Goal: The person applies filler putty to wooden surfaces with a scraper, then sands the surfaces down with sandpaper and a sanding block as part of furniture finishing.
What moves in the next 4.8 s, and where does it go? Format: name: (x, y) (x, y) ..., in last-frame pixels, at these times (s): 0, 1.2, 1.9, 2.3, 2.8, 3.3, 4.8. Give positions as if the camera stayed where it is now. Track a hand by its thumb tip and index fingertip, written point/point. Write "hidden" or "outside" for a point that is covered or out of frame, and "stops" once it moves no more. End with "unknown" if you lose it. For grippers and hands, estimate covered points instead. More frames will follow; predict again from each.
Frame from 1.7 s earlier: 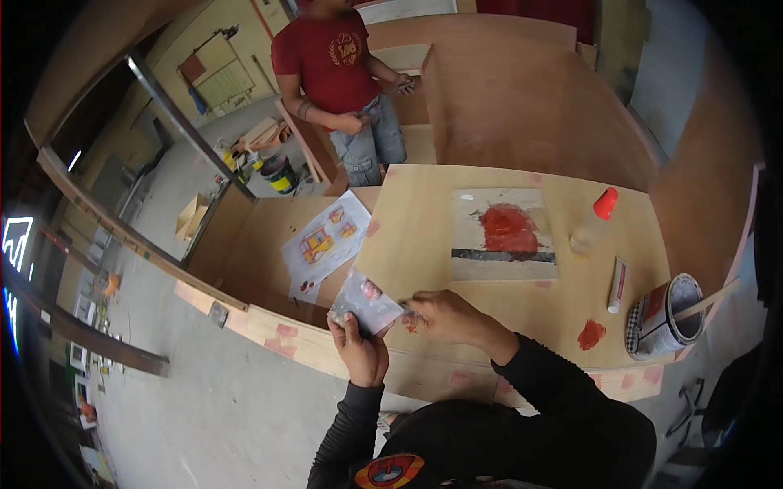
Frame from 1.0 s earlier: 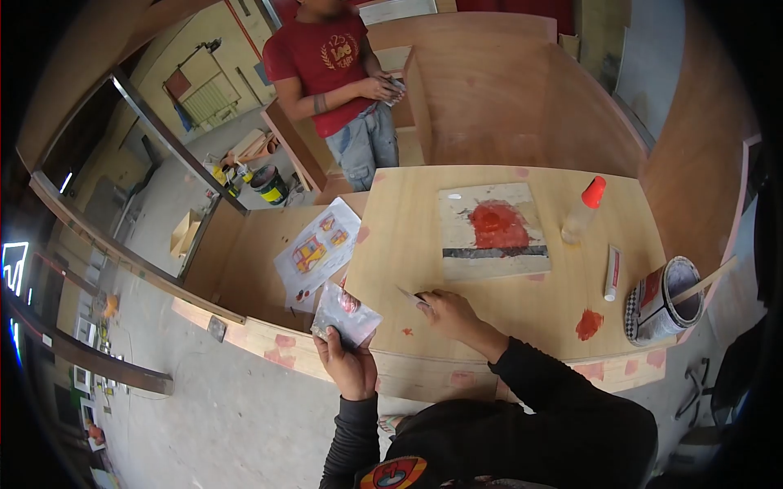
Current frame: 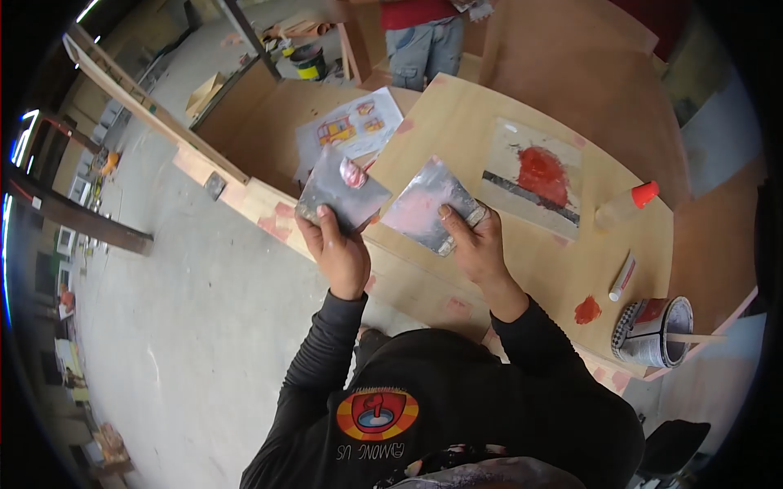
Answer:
metal putty scraper: (343, 192) (356, 221) (359, 228) (357, 223) (370, 230) (367, 229) (361, 216)
metal putty scraper: (433, 205) (416, 215) (397, 206) (420, 211) (416, 222) (410, 217) (416, 237)
left hand: (322, 207)/(316, 190) (334, 230)/(332, 214) (344, 233)/(343, 220) (335, 230)/(334, 214) (360, 244)/(355, 232) (345, 237)/(341, 218) (349, 234)/(344, 221)
right hand: (442, 209)/(436, 206) (438, 234)/(411, 214) (416, 239)/(388, 224) (436, 234)/(414, 209) (433, 212)/(424, 206) (425, 247)/(402, 227) (437, 224)/(428, 216)

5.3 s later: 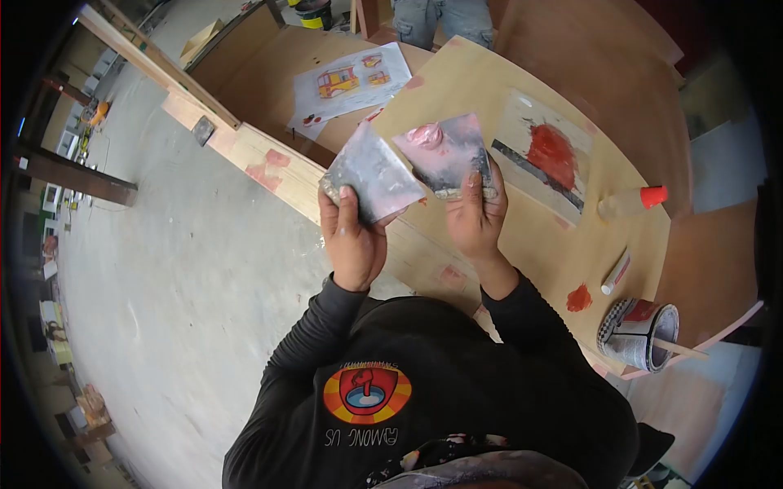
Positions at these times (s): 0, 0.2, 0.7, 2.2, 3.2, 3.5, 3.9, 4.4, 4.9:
metal putty scraper: (372, 175) (374, 175) (372, 183) (378, 190) (370, 185) (363, 178) (399, 210) (378, 189) (377, 189)
metal putty scraper: (447, 155) (435, 166) (442, 173) (431, 176) (434, 192) (436, 205) (458, 160) (427, 202) (421, 180)
left hand: (346, 189)/(347, 168) (351, 185)/(347, 165) (347, 192)/(346, 171) (359, 194)/(358, 179) (344, 188)/(344, 171) (344, 192)/(336, 175) (370, 211)/(369, 191) (355, 197)/(351, 176) (361, 194)/(360, 173)
right hand: (470, 174)/(464, 145) (447, 183)/(443, 151) (444, 191)/(437, 166) (448, 211)/(422, 190) (458, 216)/(436, 182) (464, 196)/(448, 181) (478, 173)/(464, 155) (439, 222)/(423, 189) (451, 212)/(415, 186)

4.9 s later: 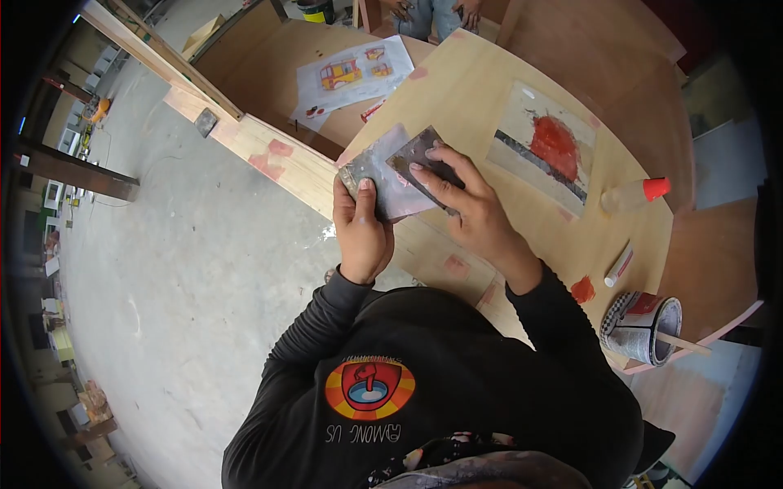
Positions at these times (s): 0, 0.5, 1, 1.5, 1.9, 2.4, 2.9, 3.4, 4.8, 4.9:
metal putty scraper: (380, 175) (367, 163) (385, 182) (384, 167) (386, 169) (388, 177) (359, 176) (334, 166) (281, 127) (281, 128)
metal putty scraper: (425, 165) (455, 181) (469, 146) (437, 167) (464, 141) (436, 181) (465, 193) (400, 185) (346, 170) (348, 172)
left hand: (364, 179)/(363, 159) (345, 174)/(340, 157) (366, 190)/(365, 171) (360, 176)/(355, 158) (364, 180)/(363, 162) (366, 183)/(363, 169) (336, 191)/(332, 170) (318, 176)/(316, 160) (263, 130)/(268, 120) (263, 131)/(269, 121)
right hand: (454, 198)/(419, 170) (480, 175)/(465, 158) (495, 150)/(481, 133) (437, 180)/(435, 150) (480, 155)/(472, 132) (436, 194)/(429, 169) (476, 205)/(467, 181) (417, 217)/(386, 184) (340, 195)/(334, 168) (337, 194)/(336, 169)

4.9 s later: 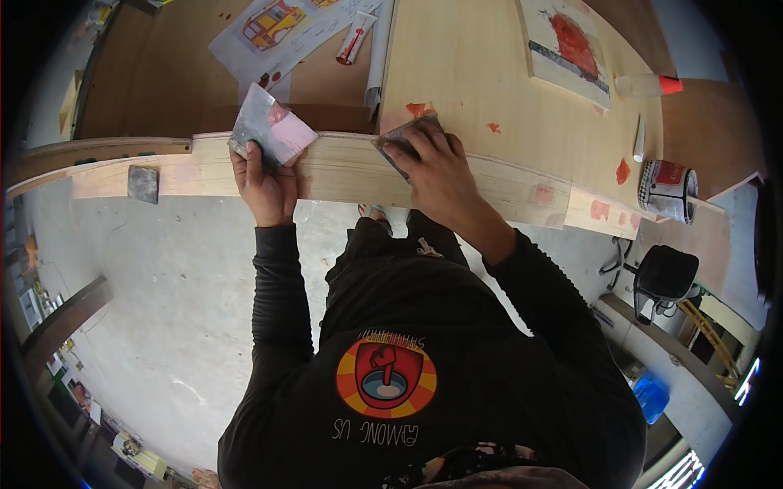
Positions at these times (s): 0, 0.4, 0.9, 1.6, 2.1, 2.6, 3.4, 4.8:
metal putty scraper: (272, 127) (274, 131) (276, 130) (278, 129) (277, 130) (277, 130) (276, 129) (507, 142)
metal putty scraper: (410, 144) (436, 152) (460, 152) (483, 176) (505, 171) (513, 182) (404, 125) (549, 173)
right hand: (407, 176)/(391, 147) (433, 181)/(415, 150) (443, 200)/(441, 155) (484, 202)/(466, 171) (503, 197)/(491, 166) (513, 203)/(502, 173) (426, 144)/(391, 148) (556, 181)/(543, 158)

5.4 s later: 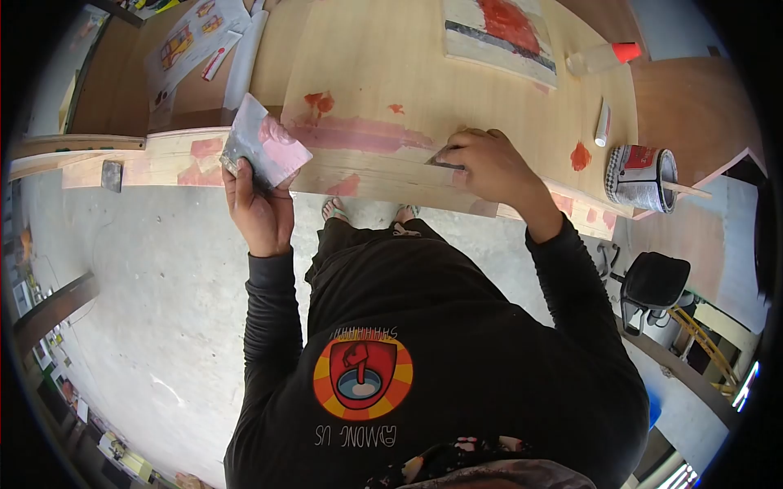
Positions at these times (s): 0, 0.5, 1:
metal putty scraper: (264, 144) (285, 135) (361, 110)
metal putty scraper: (448, 158) (463, 163) (513, 225)
left hand: (239, 162)/(238, 140) (258, 152)/(260, 130) (336, 117)/(341, 97)
right hand: (468, 172)/(439, 155) (481, 172)/(463, 142) (504, 244)/(511, 216)

